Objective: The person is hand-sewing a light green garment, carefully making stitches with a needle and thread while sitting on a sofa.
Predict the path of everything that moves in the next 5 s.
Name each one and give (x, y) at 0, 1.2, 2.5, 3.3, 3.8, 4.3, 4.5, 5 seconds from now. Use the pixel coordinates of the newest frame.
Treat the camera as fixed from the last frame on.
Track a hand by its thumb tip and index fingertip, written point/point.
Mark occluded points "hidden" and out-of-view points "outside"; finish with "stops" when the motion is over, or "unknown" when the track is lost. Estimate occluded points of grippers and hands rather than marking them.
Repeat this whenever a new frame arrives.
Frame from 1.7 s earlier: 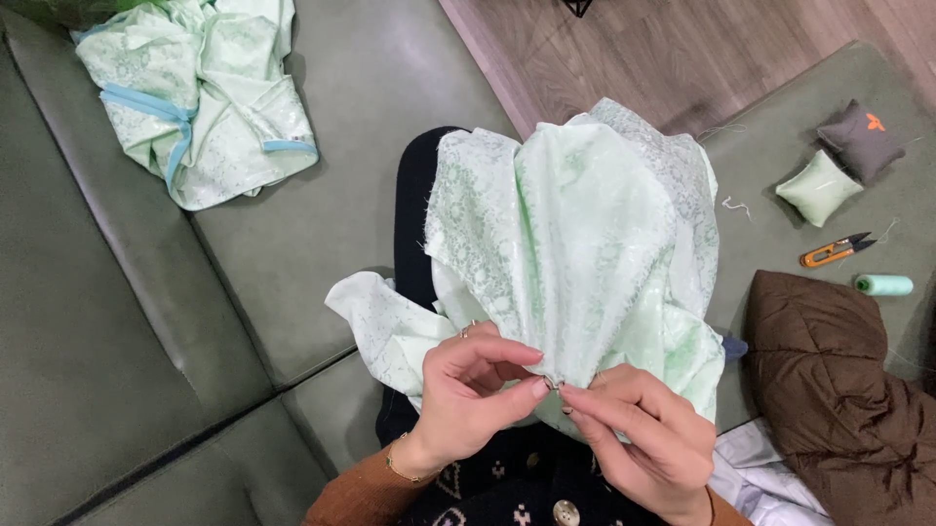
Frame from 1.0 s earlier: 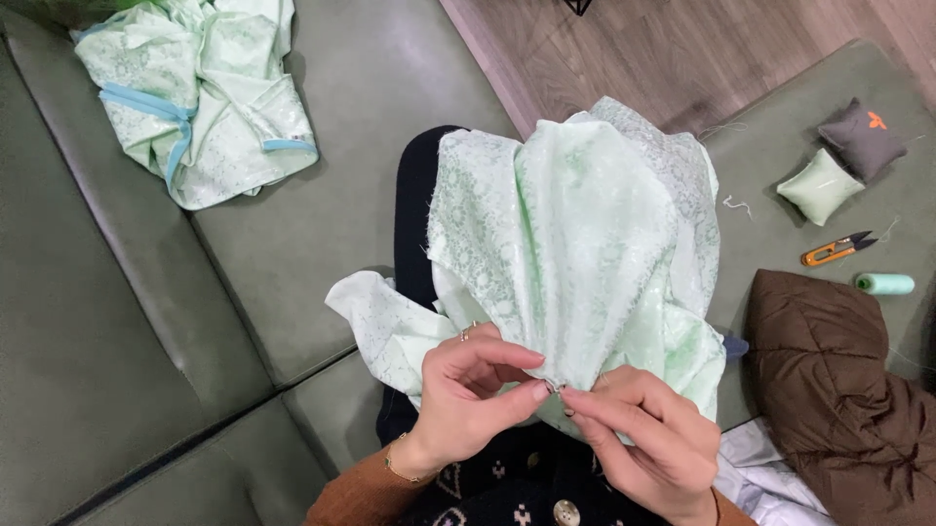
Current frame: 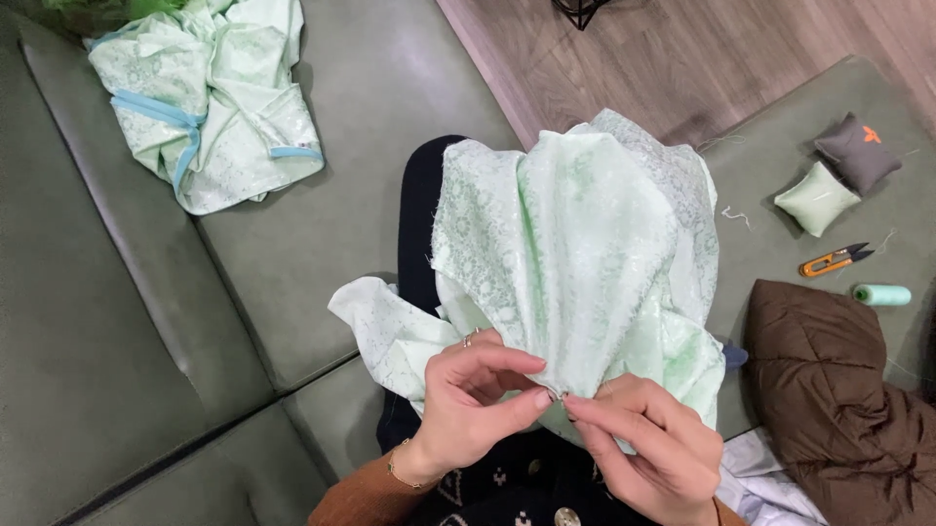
light green patterned garment: (573, 273) (572, 275) (575, 281) (576, 297) (578, 296) (577, 281) (575, 283) (565, 278)
sewing needle with thread: (560, 396) (560, 403) (569, 336) (931, 198) hidden hidden hidden (542, 364)
left hand: (548, 396)/(539, 365) (550, 403)/(542, 361) (563, 351)/(578, 322) (565, 347)/(572, 366) (581, 360)/(584, 361) (578, 362)/(580, 350) (542, 344)/(517, 340) (527, 371)/(522, 354)
right hand: (579, 406)/(576, 396) (579, 410)/(575, 401) (565, 370)/(589, 334) outside outside/(933, 207) (629, 444)/(615, 455) (623, 422)/(613, 437) (562, 379)/(555, 363)

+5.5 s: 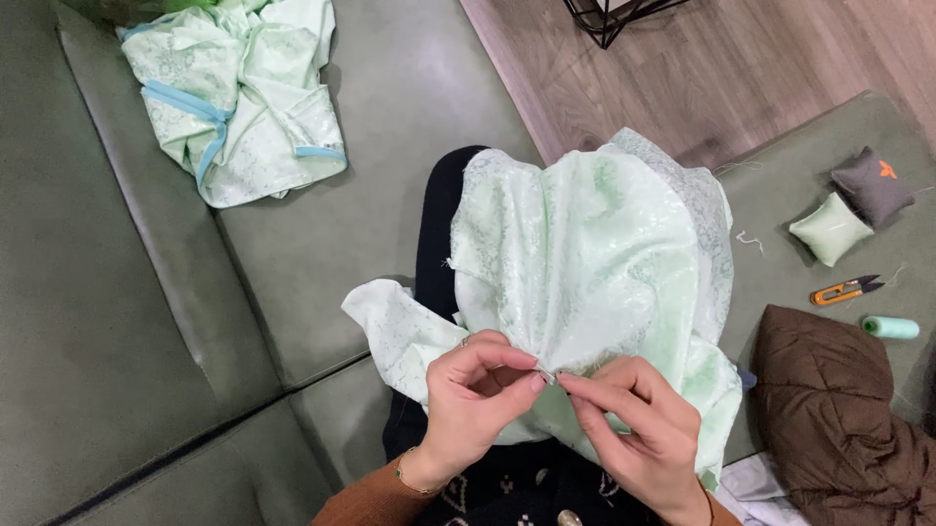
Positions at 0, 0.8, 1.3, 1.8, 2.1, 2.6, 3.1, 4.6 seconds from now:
sewing needle with thread: (554, 376) (558, 383) (561, 388) (554, 387) (553, 388) (556, 395) stops
left hand: (541, 381)/(531, 364) (548, 388)/(539, 365) (549, 393)/(538, 354) (541, 386)/(537, 361) (539, 387)/(535, 360) (543, 394)/(539, 361) (544, 393)/(539, 367) (542, 400)/(535, 360)
right hand: (577, 388)/(570, 374) (579, 394)/(571, 380) (567, 400)/(573, 384) (578, 397)/(570, 387) (573, 399)/(568, 389) (578, 404)/(572, 393) (575, 406)/(572, 394) (567, 408)/(566, 397)

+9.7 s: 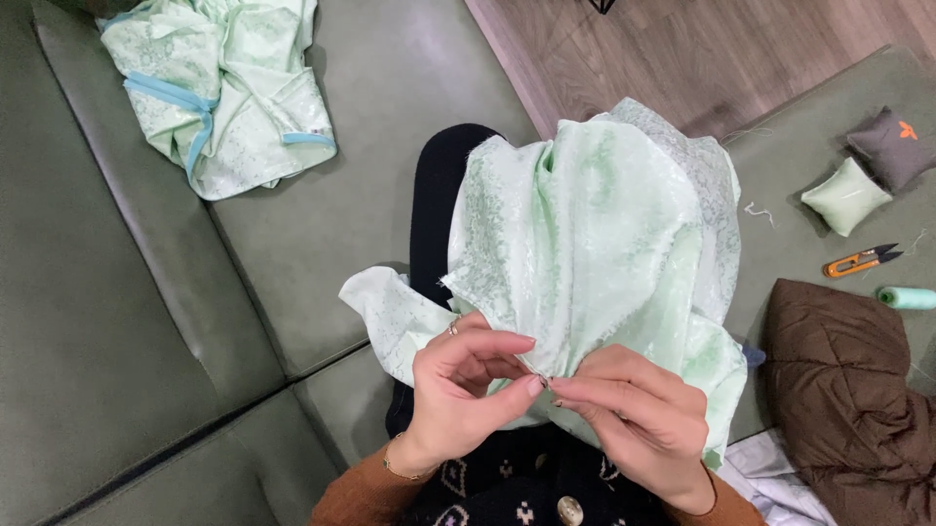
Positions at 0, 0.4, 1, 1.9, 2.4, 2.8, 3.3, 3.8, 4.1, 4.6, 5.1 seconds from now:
light green patterned garment: (591, 267) (592, 268) (590, 274) (589, 293) (597, 301) (595, 297) (589, 282) (584, 276) (583, 278) (583, 274) (581, 266)
sewing needle with thread: (548, 383) (549, 385) (561, 334) (837, 286) hidden hidden hidden (627, 344) (631, 343) (610, 353) (561, 331)
left hand: (539, 384)/(527, 342) (540, 388)/(527, 344) (553, 335)/(561, 300) (574, 362)/(565, 366) (566, 351)/(548, 360) (544, 309)/(541, 326) (581, 333)/(592, 335) (472, 228)/(471, 252) (511, 296)/(505, 294) (542, 326)/(533, 299) (535, 333)/(530, 310)
right hand: (565, 391)/(558, 380) (566, 391)/(560, 383) (558, 349)/(586, 343) (893, 261)/(884, 277) unknown

